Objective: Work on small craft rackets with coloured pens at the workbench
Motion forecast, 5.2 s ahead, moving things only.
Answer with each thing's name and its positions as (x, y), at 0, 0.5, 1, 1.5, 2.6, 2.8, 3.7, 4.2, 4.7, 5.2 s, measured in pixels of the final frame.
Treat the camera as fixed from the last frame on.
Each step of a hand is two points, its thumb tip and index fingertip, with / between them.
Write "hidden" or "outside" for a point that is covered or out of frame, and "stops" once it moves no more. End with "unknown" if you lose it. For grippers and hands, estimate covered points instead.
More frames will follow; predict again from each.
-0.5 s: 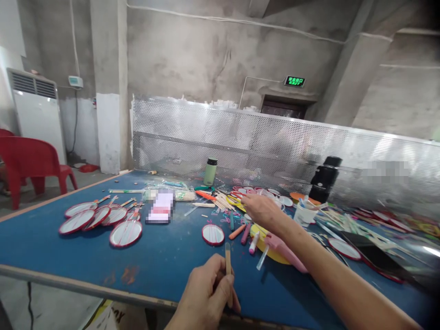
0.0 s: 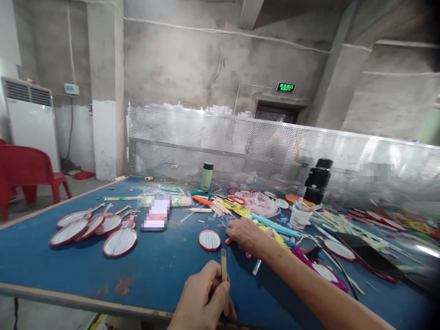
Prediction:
orange pen: (230, 239) (253, 223) (271, 267) (269, 280) (265, 283) stops
right hand: (232, 238)/(233, 242) (250, 223)/(245, 226) (268, 256)/(265, 255) (256, 267)/(251, 264) (252, 268)/(248, 268) stops

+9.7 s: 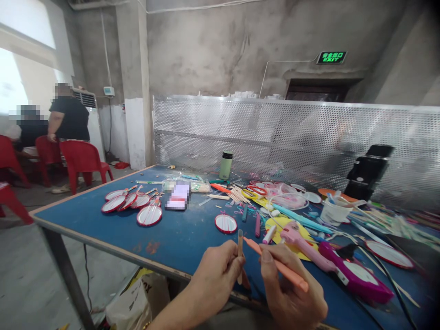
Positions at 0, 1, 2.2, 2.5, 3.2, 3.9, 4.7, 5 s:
wooden craft stick: (240, 255) (239, 254) (239, 254) (239, 254) (239, 254) (238, 252) (223, 231) (225, 235)
orange pen: (276, 264) (276, 263) (274, 263) (273, 262) (273, 263) (272, 260) (262, 237) (259, 237)
left hand: (247, 258)/(246, 271) (246, 254)/(247, 266) (247, 254)/(246, 269) (247, 254)/(245, 268) (246, 254)/(247, 267) (245, 251)/(243, 264) (229, 227)/(229, 238) (231, 231)/(231, 240)
right hand: (264, 252)/(259, 253) (265, 251)/(259, 252) (263, 252)/(257, 252) (262, 252)/(256, 253) (262, 252)/(256, 253) (261, 250)/(256, 251) (254, 227)/(248, 227) (251, 228)/(247, 228)

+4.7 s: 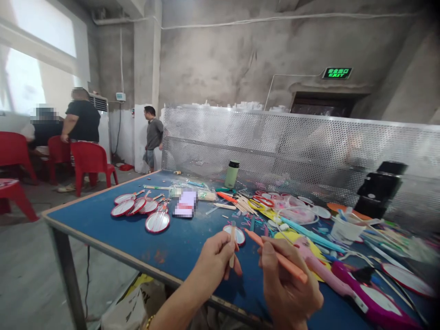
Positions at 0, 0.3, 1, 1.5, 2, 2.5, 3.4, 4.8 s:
left hand: (239, 242)/(238, 253) (242, 246)/(241, 255) (244, 250)/(243, 260) stops

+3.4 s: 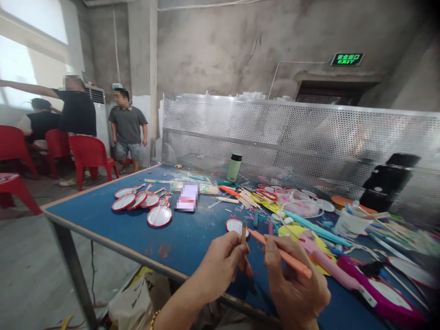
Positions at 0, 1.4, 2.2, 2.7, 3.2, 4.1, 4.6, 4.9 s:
orange pen: (279, 253) (278, 252) (275, 251) (276, 251) (274, 251) (273, 251) stops
right hand: (270, 238)/(264, 241) (271, 238)/(264, 242) (266, 238)/(261, 241) (269, 236)/(262, 242) (265, 236)/(259, 241) stops

